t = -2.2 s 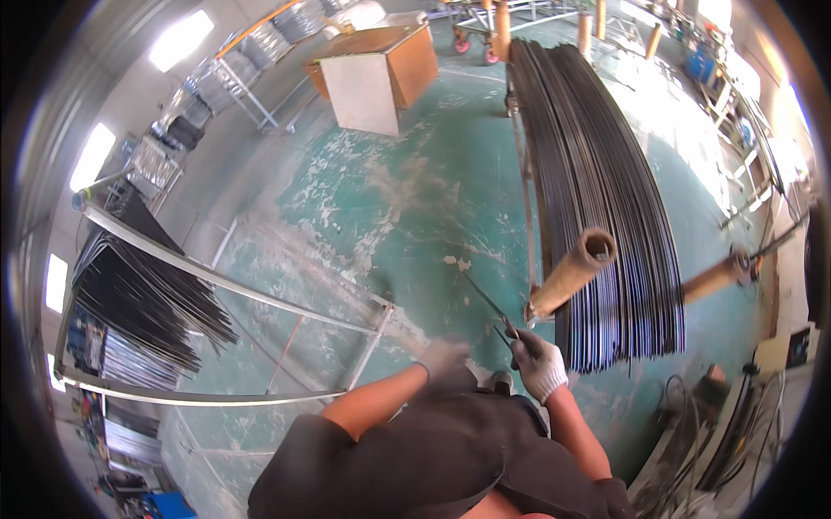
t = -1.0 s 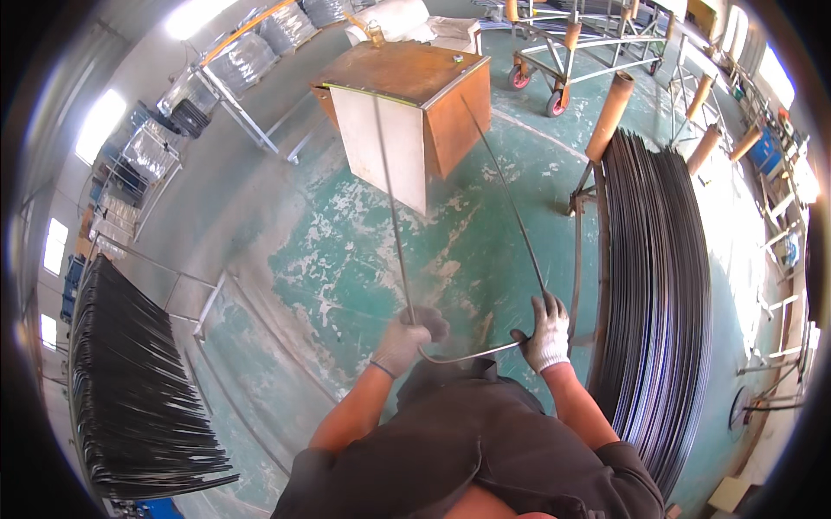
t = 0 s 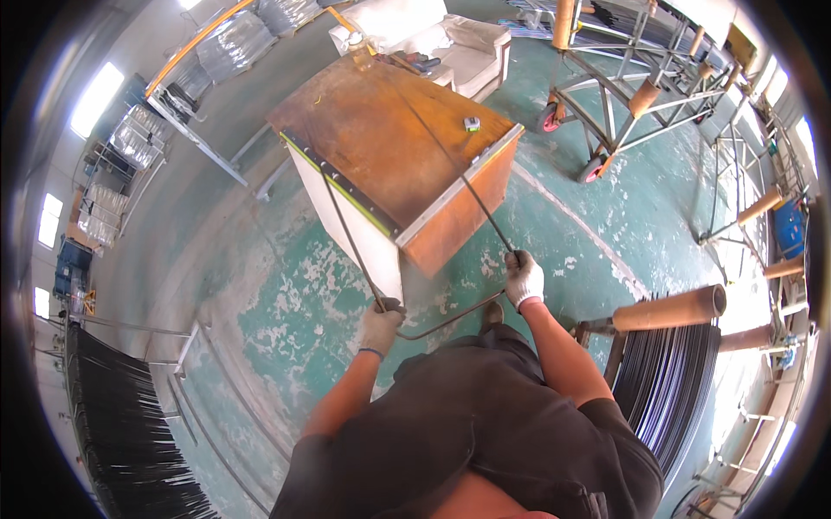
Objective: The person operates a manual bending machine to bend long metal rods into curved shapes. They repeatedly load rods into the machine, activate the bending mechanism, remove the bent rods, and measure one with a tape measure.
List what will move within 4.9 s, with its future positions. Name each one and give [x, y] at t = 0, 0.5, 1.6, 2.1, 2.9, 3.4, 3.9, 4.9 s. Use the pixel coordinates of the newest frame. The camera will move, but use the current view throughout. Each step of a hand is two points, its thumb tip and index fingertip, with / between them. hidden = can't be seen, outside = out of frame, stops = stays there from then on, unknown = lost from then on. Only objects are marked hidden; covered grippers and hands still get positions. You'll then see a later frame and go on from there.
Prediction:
U-shaped bent metal rod: [448, 156] [420, 135] [402, 115] [396, 109] [396, 112] [393, 111] [384, 96] [394, 107]
left hand: [397, 315]/[396, 304] [392, 252]/[390, 251] [388, 223]/[382, 227] [433, 225]/[433, 226] [433, 226]/[434, 225] [434, 227]/[434, 226] [435, 166]/[433, 175] [396, 208]/[389, 211]
right hand: [509, 254]/[514, 256] [470, 182]/[475, 186] [464, 166]/[463, 161] [476, 176]/[472, 164] [474, 196]/[472, 192] [471, 190]/[470, 186] [463, 161]/[462, 158] [454, 155]/[458, 157]

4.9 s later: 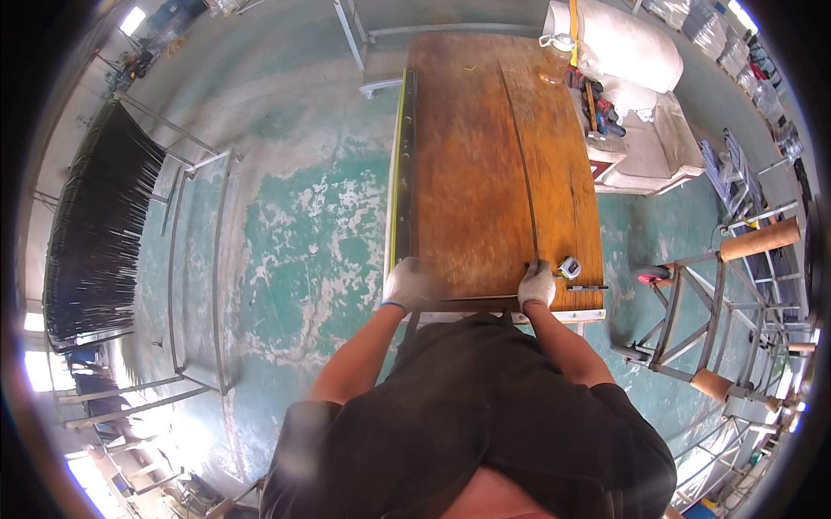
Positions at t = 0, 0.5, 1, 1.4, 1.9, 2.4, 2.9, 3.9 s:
green and silver tape measure: [570, 267] [570, 267] [570, 267] [570, 267] [570, 267] [563, 263] [452, 287] [271, 255]
left hand: [424, 275]/[421, 265] [439, 311]/[444, 306] [436, 310]/[439, 310] [435, 319]/[440, 317] [422, 347]/[422, 342] [414, 352]/[416, 347] [337, 331]/[352, 326] [284, 264]/[283, 247]
right hand: [532, 263]/[535, 264] [501, 313]/[502, 309] [500, 312]/[504, 312] [491, 319]/[495, 315] [488, 310]/[491, 306] [553, 266]/[556, 248] [469, 269]/[467, 263] [282, 252]/[290, 256]

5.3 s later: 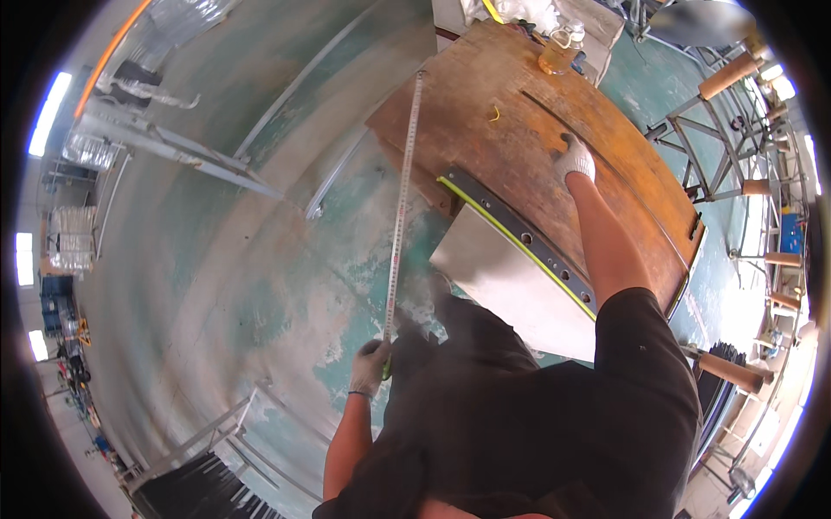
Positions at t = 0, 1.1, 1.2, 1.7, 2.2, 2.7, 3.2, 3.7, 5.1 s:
U-shaped bent metal rod: [626, 182] [621, 171] [621, 171] [622, 172] [620, 170] [622, 171] [620, 171] [631, 185] outside
green and silver tape measure: [384, 363] [390, 261] [391, 259] [388, 252] [382, 255] [397, 206] [416, 134] hidden hidden
left hand: [387, 341]/[389, 350] [399, 254]/[394, 265] [401, 251]/[396, 264] [398, 245]/[390, 255] [394, 247]/[388, 258] [404, 191]/[400, 204] [423, 145]/[413, 140] [431, 152]/[426, 138] [598, 467]/[586, 472]
right hand: [556, 151]/[565, 135] [554, 138]/[583, 124] [554, 139]/[583, 126] [556, 140]/[583, 127] [555, 137]/[583, 124] [556, 139]/[582, 126] [552, 142]/[582, 127] [581, 137]/[584, 137] outside

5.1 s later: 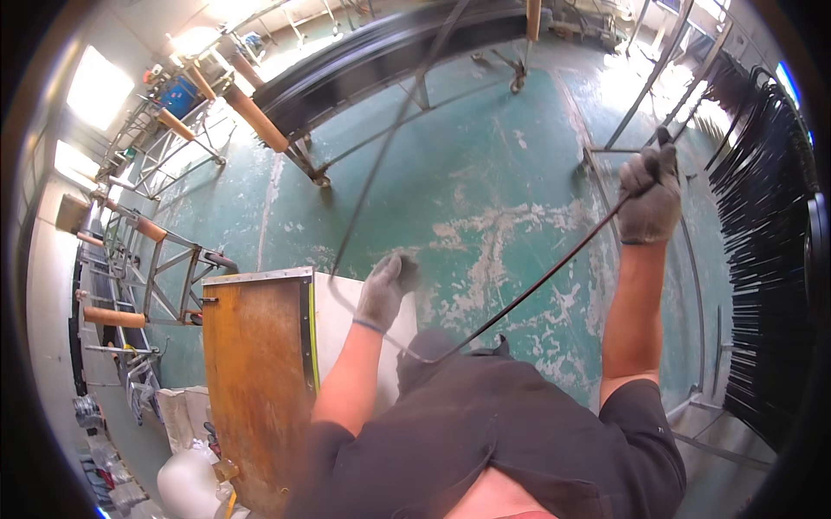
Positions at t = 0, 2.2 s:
U-shaped bent metal rod: [552, 271] [597, 2]
left hand: [392, 258]/[409, 257] [599, 14]/[601, 16]
right hand: [672, 149]/[655, 129] [599, 30]/[597, 33]

